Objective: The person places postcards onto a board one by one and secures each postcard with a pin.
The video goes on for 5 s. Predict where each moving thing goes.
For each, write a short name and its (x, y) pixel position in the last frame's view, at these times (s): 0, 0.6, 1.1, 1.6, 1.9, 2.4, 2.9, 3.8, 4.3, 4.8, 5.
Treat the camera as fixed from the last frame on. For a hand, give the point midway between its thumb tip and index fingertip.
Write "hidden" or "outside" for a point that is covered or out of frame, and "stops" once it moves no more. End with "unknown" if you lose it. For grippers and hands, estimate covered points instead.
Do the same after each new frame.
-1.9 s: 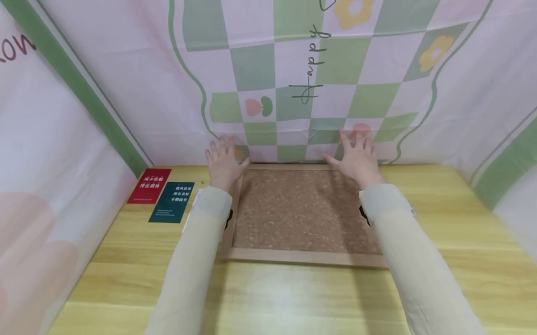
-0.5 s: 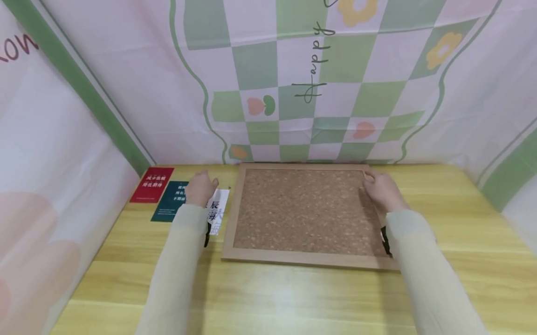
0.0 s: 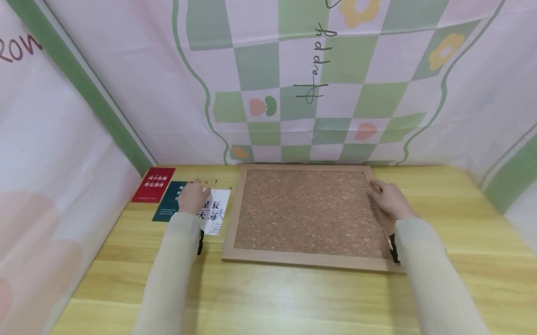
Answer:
white postcard with black Chinese characters: (212, 211) (212, 211) (211, 211) (211, 212) (211, 212) (210, 212) (210, 211) (208, 208) (209, 208) (207, 205) (206, 201)
left hand: (215, 188) (215, 193) (215, 194) (216, 196) (215, 198) (217, 200) (214, 197) (210, 190) (209, 189) (205, 186) (204, 184)

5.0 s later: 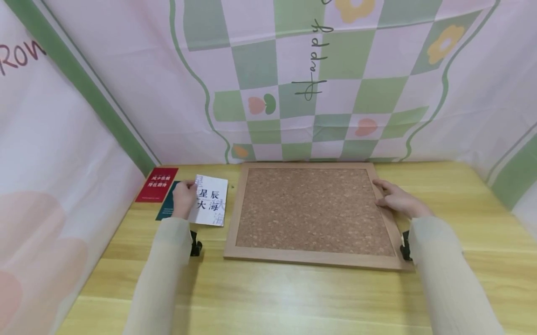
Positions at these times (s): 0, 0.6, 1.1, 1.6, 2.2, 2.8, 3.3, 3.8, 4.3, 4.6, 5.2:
white postcard with black Chinese characters: (208, 200) (222, 193) (244, 198) (257, 205) (261, 211) stops
left hand: (206, 183) (217, 177) (240, 181) (255, 189) (260, 195) (260, 198) stops

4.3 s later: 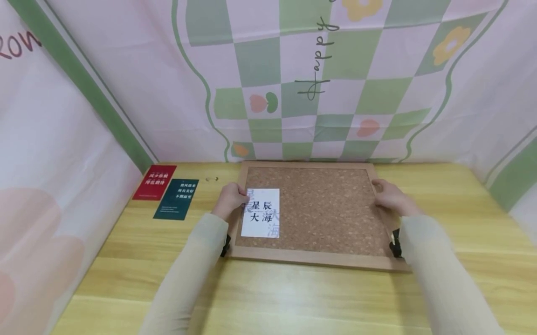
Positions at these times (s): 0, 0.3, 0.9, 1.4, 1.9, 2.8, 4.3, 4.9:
left hand: (259, 199) (259, 199) (259, 199) (259, 199) (243, 177) (231, 177) (244, 181) (244, 183)
right hand: (386, 190) (367, 181) (312, 186) (286, 208) (280, 213) (281, 217) (280, 211) (284, 202)

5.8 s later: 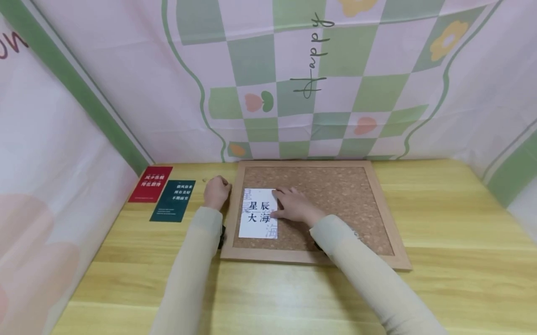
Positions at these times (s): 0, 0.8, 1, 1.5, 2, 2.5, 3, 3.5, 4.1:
small metal pin: hidden (237, 176) (248, 180) (257, 186) stops
left hand: (240, 185) (250, 175) (259, 178) (269, 184) (271, 186) stops

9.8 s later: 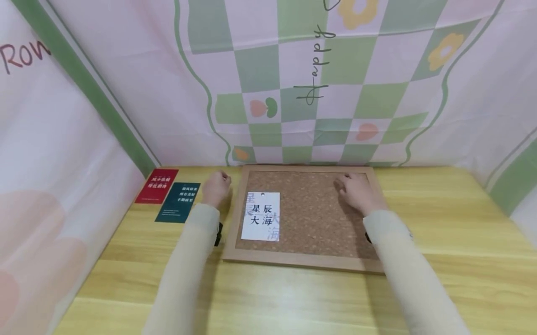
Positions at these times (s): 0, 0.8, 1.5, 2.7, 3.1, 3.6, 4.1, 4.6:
dark teal postcard: (177, 202) (177, 202) (182, 203) (181, 203) (181, 204) (181, 204) (185, 201) (193, 198)
left hand: (240, 179) (193, 189) (191, 196) (188, 203) (187, 203) (187, 203) (182, 195) (187, 189)
right hand: (349, 182) (379, 185) stops

